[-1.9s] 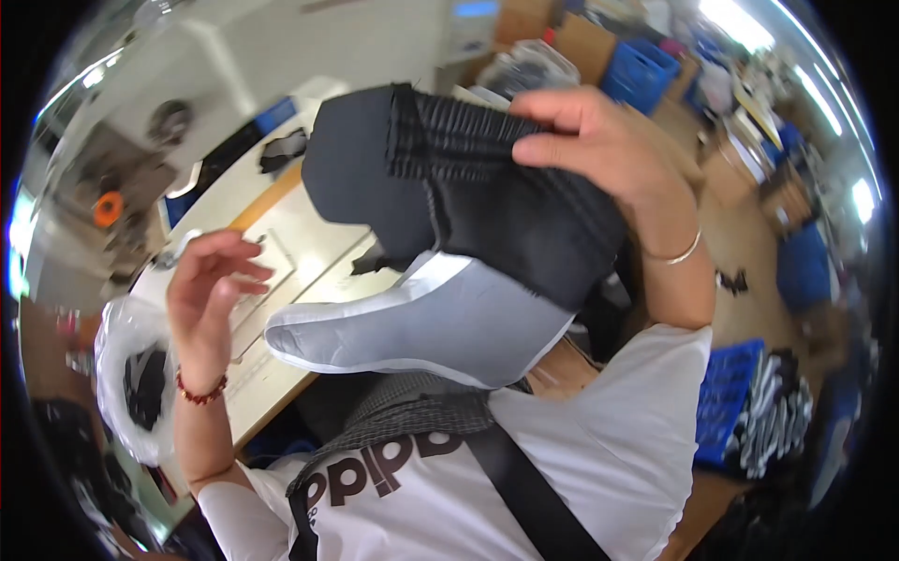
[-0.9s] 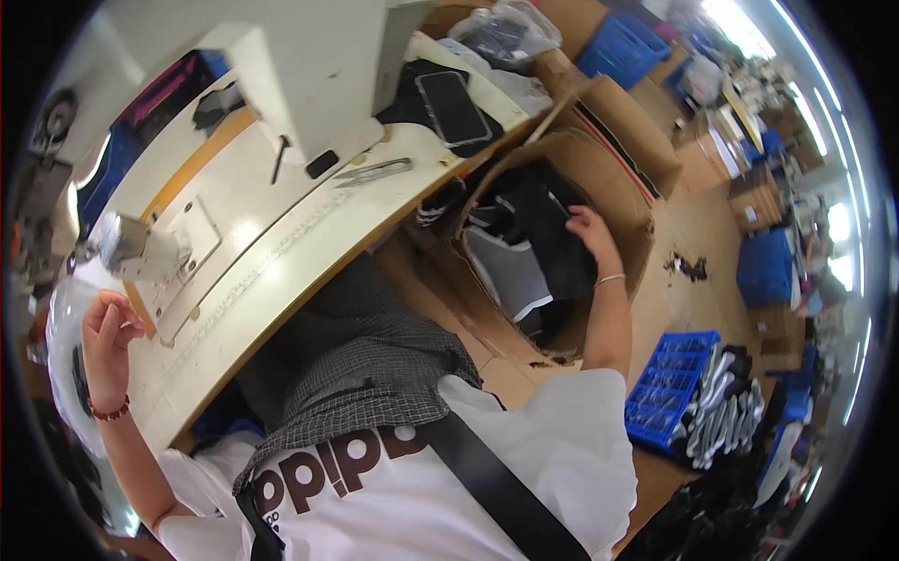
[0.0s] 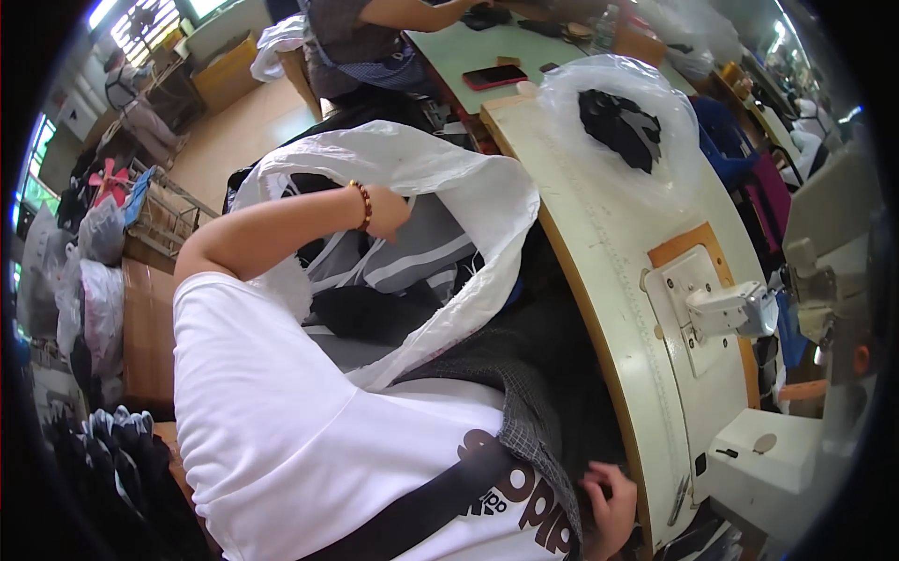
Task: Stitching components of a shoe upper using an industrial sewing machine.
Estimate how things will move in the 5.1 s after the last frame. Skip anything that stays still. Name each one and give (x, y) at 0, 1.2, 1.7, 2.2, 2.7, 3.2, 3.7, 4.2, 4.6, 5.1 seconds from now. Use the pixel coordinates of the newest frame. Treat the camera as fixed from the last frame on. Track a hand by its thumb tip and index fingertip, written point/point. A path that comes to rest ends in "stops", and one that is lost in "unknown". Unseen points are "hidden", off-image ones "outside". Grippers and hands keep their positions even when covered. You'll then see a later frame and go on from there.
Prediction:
black and grey shoe upper: (405, 252) (443, 243) (671, 373) (676, 454) (674, 480) (704, 382) (710, 371) (697, 378) (703, 371) (710, 358)
left hand: (391, 245)/(381, 229) (415, 197)/(451, 165) (702, 307)/(722, 304) (621, 447)/(644, 439) (684, 446)/(691, 426) (723, 346)/(710, 340) (734, 327)/(737, 328) (735, 330)/(724, 342) (740, 312)/(724, 333) (688, 315)/(696, 312)
right hand: (585, 488)/(590, 470) (471, 364)/(474, 334) (615, 428)/(621, 410) (668, 473)/(684, 462) (669, 493)/(691, 499) (683, 420)/(702, 392) (719, 400)/(730, 366) (742, 363)/(758, 352) (755, 353)/(756, 329) (757, 347)/(760, 312)

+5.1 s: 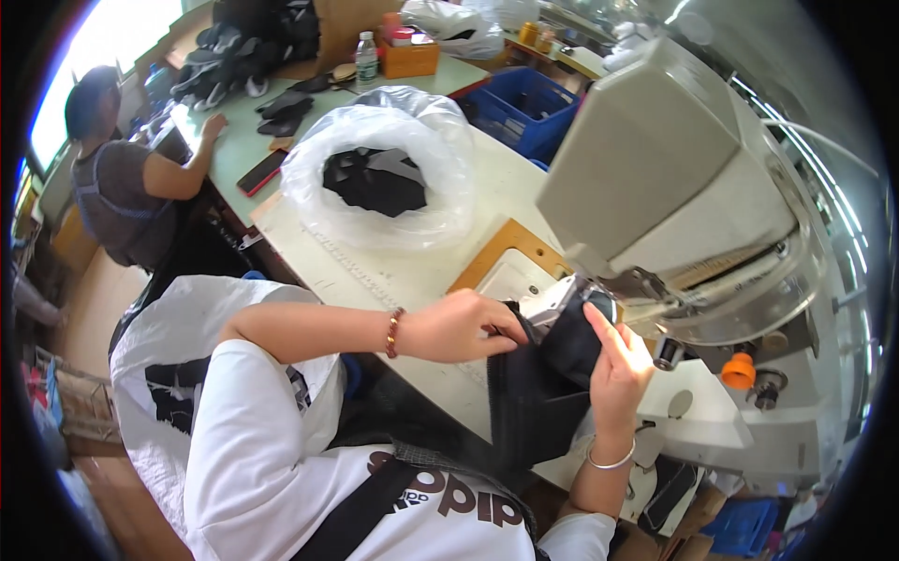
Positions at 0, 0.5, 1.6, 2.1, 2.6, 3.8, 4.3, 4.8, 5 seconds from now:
black and grey shoe upper: (551, 376) (543, 372) (555, 398) (554, 394) (554, 398) (548, 401) stops
black fabric strip: hidden hidden (540, 334) (522, 336) (522, 361) (521, 353) stops
left hand: (506, 344)/(517, 334) (398, 180)/(399, 174) (544, 334)/(532, 361) (526, 314)/(531, 312) (555, 324)/(567, 320) (538, 321)/(558, 321) stops
right hand: (610, 334)/(592, 304) (602, 330)/(595, 305) (600, 328)/(593, 304) (602, 338)/(583, 306) (592, 344)/(581, 317) (590, 361)/(582, 327) stops

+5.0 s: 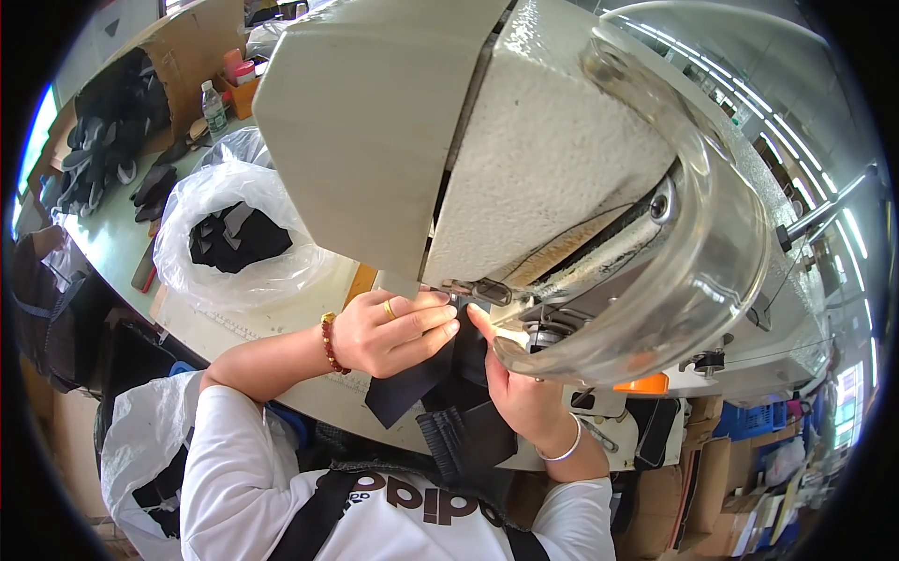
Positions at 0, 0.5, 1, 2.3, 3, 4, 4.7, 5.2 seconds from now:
black and grey shoe upper: (469, 410) (470, 409) (471, 409) (471, 403) (472, 392) stops
black fabric strip: (419, 370) (422, 368) (421, 367) (427, 356) (380, 370) (385, 381) (387, 375) (396, 365)
left hand: (430, 331)/(448, 327) (429, 330)/(444, 326) (428, 328)/(445, 321) (421, 323)/(450, 314) (421, 346)/(424, 334) (429, 352)/(430, 344) (424, 335)/(438, 329) (426, 337)/(445, 323)
right hand: (503, 346)/(478, 316) (502, 344)/(480, 316) (506, 343)/(485, 313) (506, 336)/(485, 311) (505, 333)/(495, 317) (507, 322)/(509, 312) (529, 294)/(532, 279) (530, 285)/(533, 268)

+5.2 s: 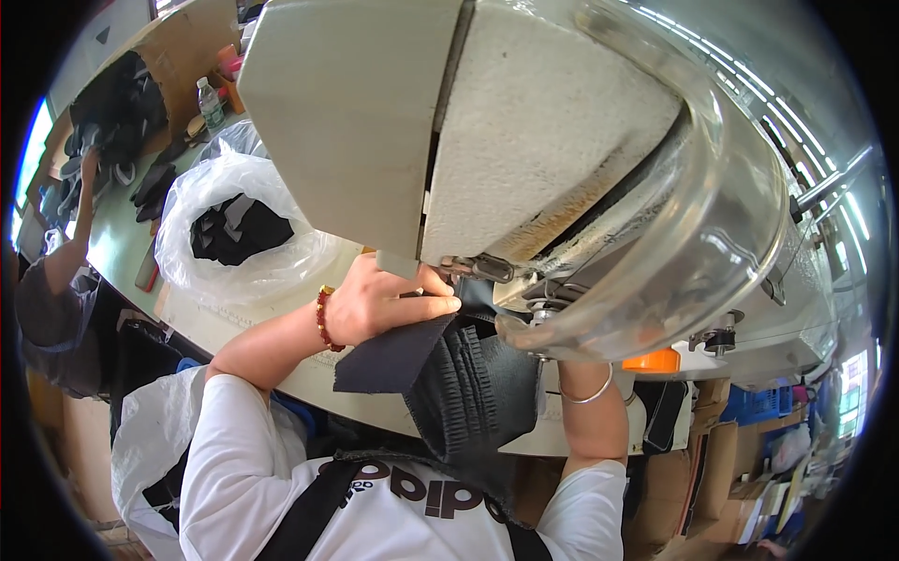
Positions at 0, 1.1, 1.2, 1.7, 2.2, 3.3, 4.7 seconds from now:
black and grey shoe upper: (478, 379) (494, 363) (491, 366) (508, 369) (502, 373) (462, 367) (481, 367)
black fabric strip: (400, 351) (428, 324) (431, 315) (440, 328) (436, 285) (421, 289) (418, 360)
left hand: (430, 321)/(449, 307) (441, 313)/(451, 285) (447, 313)/(450, 287) (446, 313)/(445, 295) (450, 307)/(450, 279) (441, 304)/(448, 284) (415, 334)/(440, 314)
right hand: (535, 267)/(538, 250) (571, 245)/(576, 226) (597, 291)/(603, 269) (588, 361)/(577, 330) (625, 389)/(634, 364) (491, 349)/(493, 326) (487, 323)/(479, 304)

